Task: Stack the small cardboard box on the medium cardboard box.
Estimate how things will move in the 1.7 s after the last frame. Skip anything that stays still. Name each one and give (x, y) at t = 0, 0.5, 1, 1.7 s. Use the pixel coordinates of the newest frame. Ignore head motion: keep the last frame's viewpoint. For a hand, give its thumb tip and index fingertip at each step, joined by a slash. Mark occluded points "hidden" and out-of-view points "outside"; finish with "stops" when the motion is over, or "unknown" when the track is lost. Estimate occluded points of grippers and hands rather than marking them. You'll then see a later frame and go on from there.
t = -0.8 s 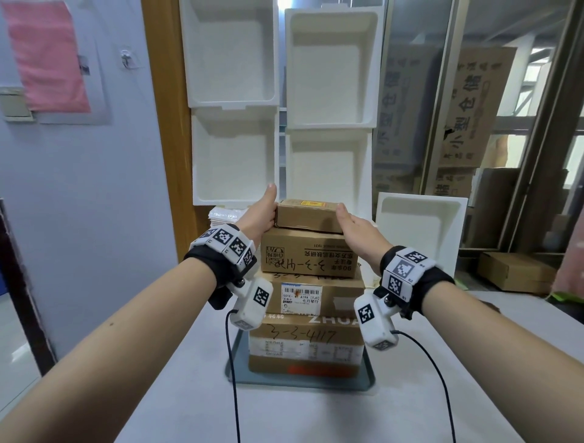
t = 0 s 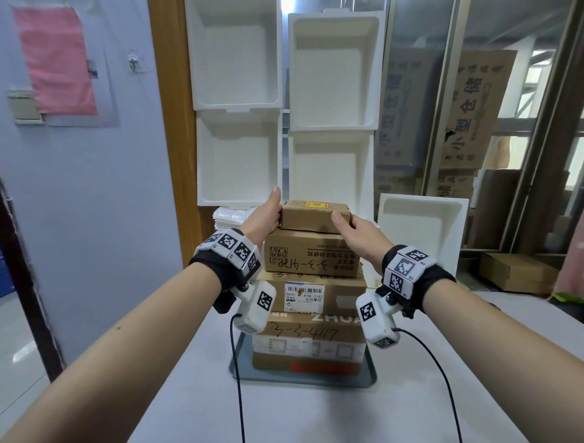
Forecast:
left hand: (278, 187)/(281, 206) (229, 227)/(242, 245) (220, 304)/(231, 327) (251, 307)/(258, 331)
right hand: (332, 209)/(339, 221) (383, 227)/(379, 248) (380, 306)/(373, 327) (399, 312)/(375, 337)

